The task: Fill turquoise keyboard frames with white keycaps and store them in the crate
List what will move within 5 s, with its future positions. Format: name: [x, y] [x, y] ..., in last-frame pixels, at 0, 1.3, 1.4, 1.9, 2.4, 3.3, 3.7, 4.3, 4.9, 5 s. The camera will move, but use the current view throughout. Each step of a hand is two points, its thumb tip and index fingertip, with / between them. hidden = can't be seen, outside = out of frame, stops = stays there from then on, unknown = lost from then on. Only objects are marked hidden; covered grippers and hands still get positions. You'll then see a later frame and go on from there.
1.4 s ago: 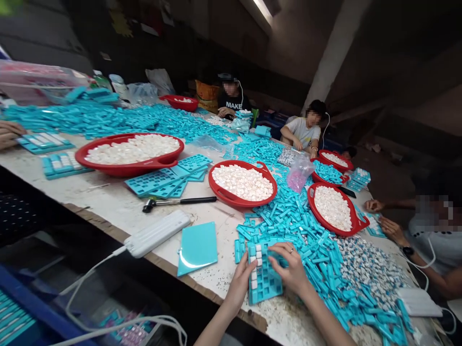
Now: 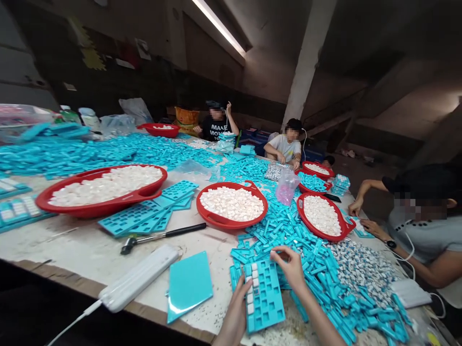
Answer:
right hand: [271, 251]/[270, 252] [270, 278]/[266, 274] [270, 279]/[265, 274] [265, 289]/[263, 285] [264, 292]/[261, 288] [263, 293]/[261, 290] [264, 294]/[261, 288] [277, 288]/[274, 277] [340, 246]/[338, 244] [340, 246]/[337, 245]

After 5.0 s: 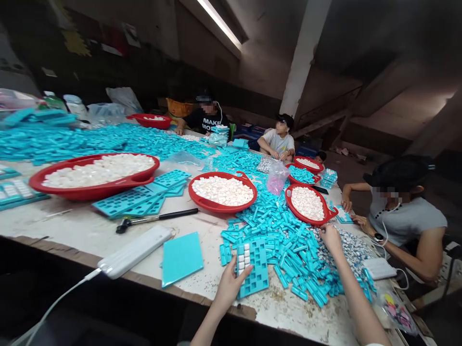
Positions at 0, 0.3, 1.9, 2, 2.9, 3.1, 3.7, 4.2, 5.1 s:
turquoise keyboard frame: [252, 268] [253, 269] hidden [246, 258] [246, 258] [247, 259] [245, 256] [246, 256] [248, 259]
right hand: [322, 231]/[320, 230] [324, 230]/[321, 230] [268, 240]/[265, 235] [266, 243]/[267, 234] [246, 265]/[242, 261] [246, 265]/[241, 263] [245, 262]/[240, 261] [243, 263]/[238, 261] [227, 192]/[229, 188]

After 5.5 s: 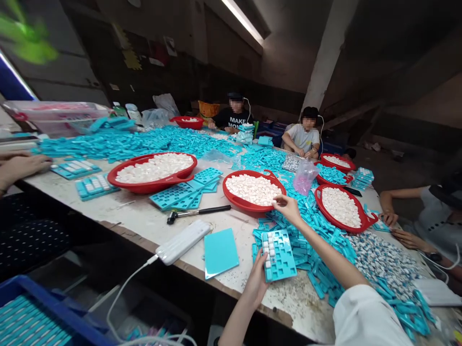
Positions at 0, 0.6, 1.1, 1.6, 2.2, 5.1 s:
left hand: [267, 252]/[263, 245] [268, 252]/[264, 244] [270, 255]/[264, 244] [282, 263]/[269, 246] [285, 265]/[273, 248] [277, 260]/[267, 246]
right hand: [272, 202]/[272, 202] [278, 263]/[276, 258] [279, 265]/[276, 260] [280, 267]/[276, 265] [283, 267]/[279, 264] unknown

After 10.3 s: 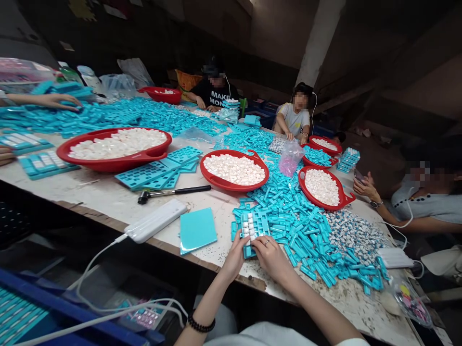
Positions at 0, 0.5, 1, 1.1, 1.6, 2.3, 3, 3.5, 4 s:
left hand: [249, 234]/[243, 223] [248, 234]/[244, 224] [246, 233]/[243, 222] [247, 233]/[244, 222] [246, 233]/[242, 223] [249, 231]/[246, 220] [250, 231]/[247, 221] [250, 233]/[242, 223] [256, 241]/[245, 222]
right hand: [254, 248]/[247, 246] [254, 236]/[249, 230] [248, 172]/[251, 168] [249, 172]/[252, 168] [248, 169]/[252, 165] [262, 220]/[263, 217] [256, 245]/[256, 240] [253, 248]/[254, 242] [256, 245]/[253, 243]

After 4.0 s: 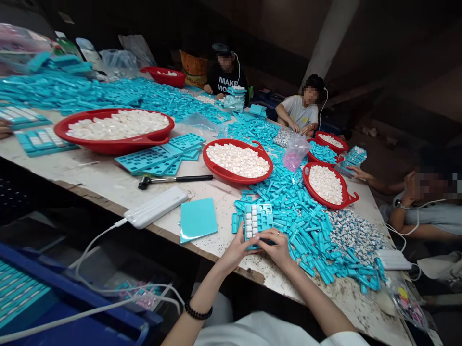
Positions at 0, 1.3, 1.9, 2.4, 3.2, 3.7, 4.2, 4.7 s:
left hand: [257, 234]/[246, 214] [259, 235]/[245, 217] [258, 235]/[247, 217] [260, 237]/[252, 218] [257, 234]/[258, 224] [258, 236]/[257, 226] [256, 231]/[253, 220] [257, 232]/[255, 218]
right hand: [257, 239]/[254, 237] [258, 241]/[255, 238] [258, 243]/[259, 229] [272, 234]/[269, 225] [273, 228]/[278, 213] [271, 234]/[273, 220] [314, 212]/[310, 210] [334, 215]/[332, 211]

